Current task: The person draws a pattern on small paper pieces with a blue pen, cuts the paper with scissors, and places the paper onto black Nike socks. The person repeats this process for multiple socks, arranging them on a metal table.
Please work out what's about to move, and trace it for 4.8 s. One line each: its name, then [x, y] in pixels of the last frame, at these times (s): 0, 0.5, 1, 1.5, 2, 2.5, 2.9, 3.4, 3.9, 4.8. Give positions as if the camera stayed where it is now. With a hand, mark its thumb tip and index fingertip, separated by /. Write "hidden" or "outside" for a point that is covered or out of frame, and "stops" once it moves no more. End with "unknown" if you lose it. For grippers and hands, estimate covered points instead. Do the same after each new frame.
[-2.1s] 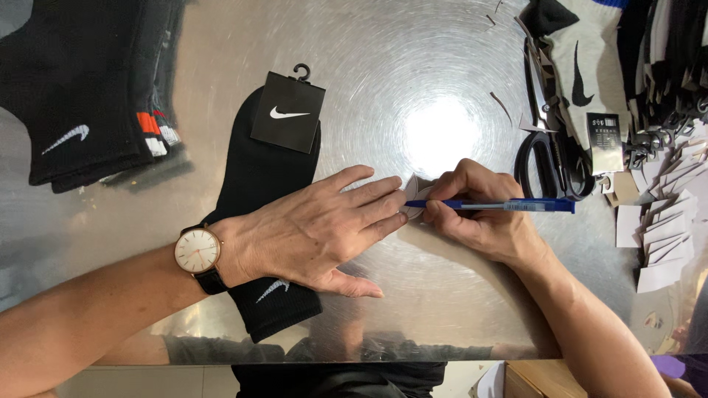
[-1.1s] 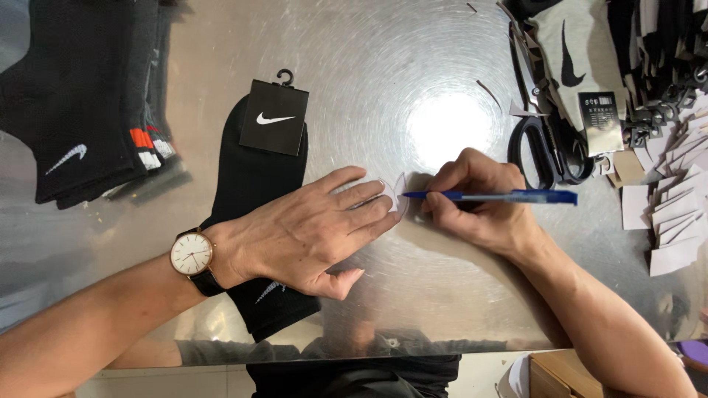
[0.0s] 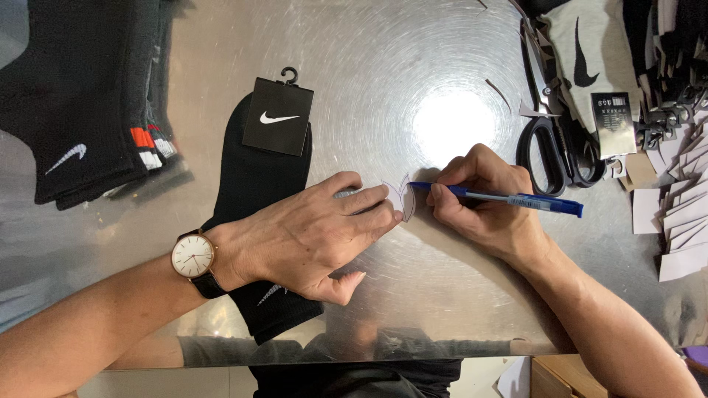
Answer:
left hand: [353, 277]/[394, 217] [351, 277]/[396, 215] [356, 271]/[401, 206] [354, 275]/[398, 206] [356, 278]/[400, 211] [353, 276]/[404, 204] [359, 267]/[399, 204] stops
right hand: [432, 189]/[450, 185] [432, 193]/[448, 189] [438, 197]/[452, 192] [433, 202]/[444, 198] [433, 191]/[449, 184] [433, 203]/[447, 198] [435, 203]/[449, 198] [432, 202]/[447, 197] [439, 185]/[453, 183] [436, 203]/[450, 200]

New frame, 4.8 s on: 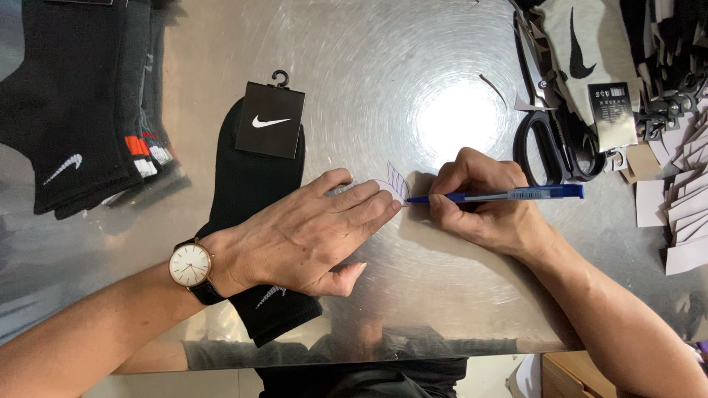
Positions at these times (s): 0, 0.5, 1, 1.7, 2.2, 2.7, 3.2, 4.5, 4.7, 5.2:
small patterned paper piece: [393, 187] [393, 187] [394, 188] [404, 208] [404, 208] [406, 208] [405, 206] stops
left hand: [355, 267]/[392, 202] [354, 271]/[390, 206] [353, 274]/[392, 206] [342, 280]/[389, 225] [346, 281]/[391, 227] [346, 281]/[391, 228] [348, 281]/[390, 230] [349, 282]/[382, 227] stops

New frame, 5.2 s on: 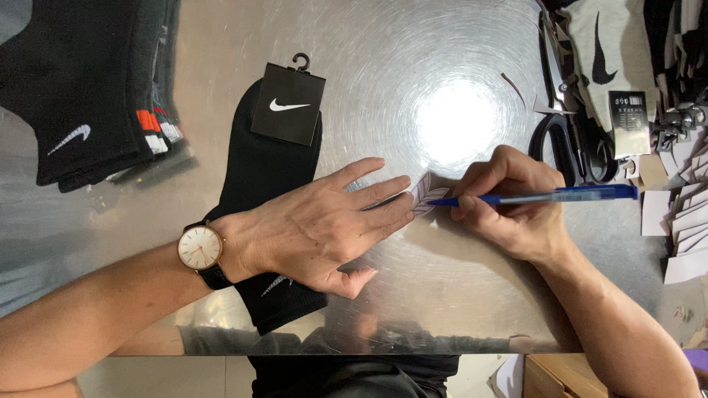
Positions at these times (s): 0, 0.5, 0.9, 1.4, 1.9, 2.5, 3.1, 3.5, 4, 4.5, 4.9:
blue ballpoint pen: [531, 198] [508, 202] [510, 198] [509, 205] [503, 208] [505, 209] [533, 185] [513, 193] [503, 202] [505, 207] [501, 208]
small patterned paper piece: [426, 196] [427, 196] [425, 197] [423, 195] [423, 195] [423, 197] [415, 196] stops
left hand: [366, 274]/[397, 218] [366, 273]/[392, 218] [365, 274]/[392, 220] [365, 274]/[382, 228] [360, 272]/[384, 224] [358, 273]/[385, 226] [356, 276]/[405, 220] [357, 276]/[405, 211] [361, 275]/[390, 227] stops
right hand: [461, 199]/[474, 198] [445, 205]/[458, 203] [447, 195]/[461, 193] [449, 209]/[462, 207] [441, 212]/[454, 209] [442, 210]/[455, 206] [470, 182]/[474, 176] [450, 192]/[458, 190] [440, 200]/[451, 196] [440, 208]/[452, 206] [438, 211]/[451, 206]

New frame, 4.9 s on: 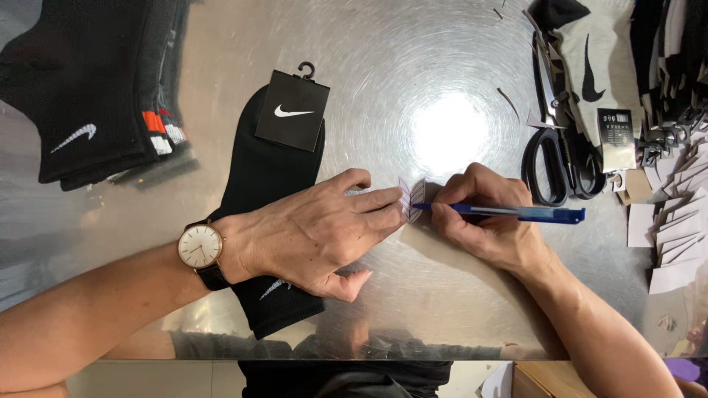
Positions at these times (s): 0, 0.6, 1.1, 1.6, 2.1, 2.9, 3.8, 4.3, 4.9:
blue ballpoint pen: [498, 211] [498, 219] [506, 199] stops
right hand: [437, 213]/[449, 209] [442, 222]/[451, 220] [447, 193]/[460, 190] [438, 206]/[452, 199] [437, 203]/[452, 200] [443, 194]/[456, 192] [443, 198]/[455, 194] [445, 197]/[457, 195] [445, 202]/[455, 200]

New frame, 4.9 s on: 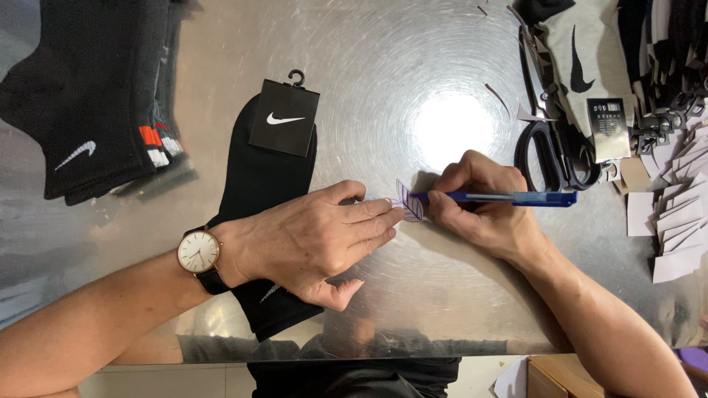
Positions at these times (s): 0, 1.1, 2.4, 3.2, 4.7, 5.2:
blue ballpoint pen: [492, 197] [497, 196] [501, 200] [501, 203] [510, 196] [509, 190]
left hand: [353, 279]/[383, 230] [355, 287]/[397, 218] [360, 284]/[398, 214] [358, 287]/[397, 215] [356, 283]/[397, 214] [365, 295]/[394, 228]
right hand: [435, 200]/[446, 198] [436, 200]/[449, 198] [442, 205]/[455, 205] [440, 207]/[452, 204] [445, 191]/[461, 188] [448, 194]/[461, 187]

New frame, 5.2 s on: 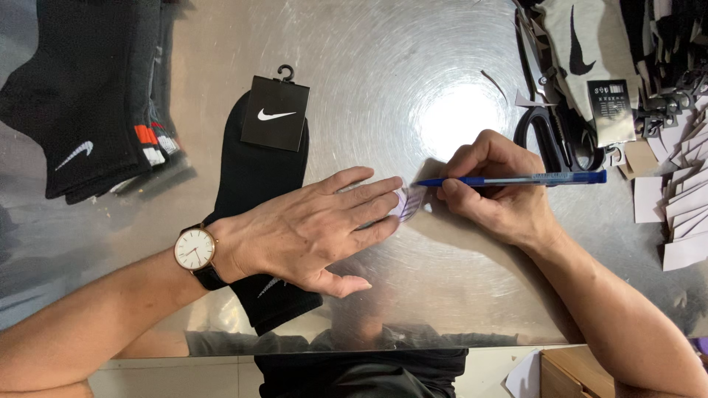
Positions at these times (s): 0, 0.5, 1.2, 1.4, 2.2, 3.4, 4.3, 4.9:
blue ballpoint pen: [509, 180] [493, 208] [492, 205] [492, 203] [490, 200] [484, 207] [478, 214] [479, 212]
left hand: [365, 290]/[392, 222] [368, 287]/[378, 222] [364, 288]/[376, 223] [367, 291]/[377, 222] [365, 291]/[377, 224] [363, 290]/[371, 225] [361, 286]/[369, 223] [362, 290]/[353, 235]
right hand: [447, 186]/[460, 179] [429, 212]/[445, 206] [428, 211]/[442, 203] [430, 207]/[443, 199] [430, 201]/[445, 194] [421, 210]/[436, 205] [420, 217]/[433, 211] [418, 212]/[433, 205]

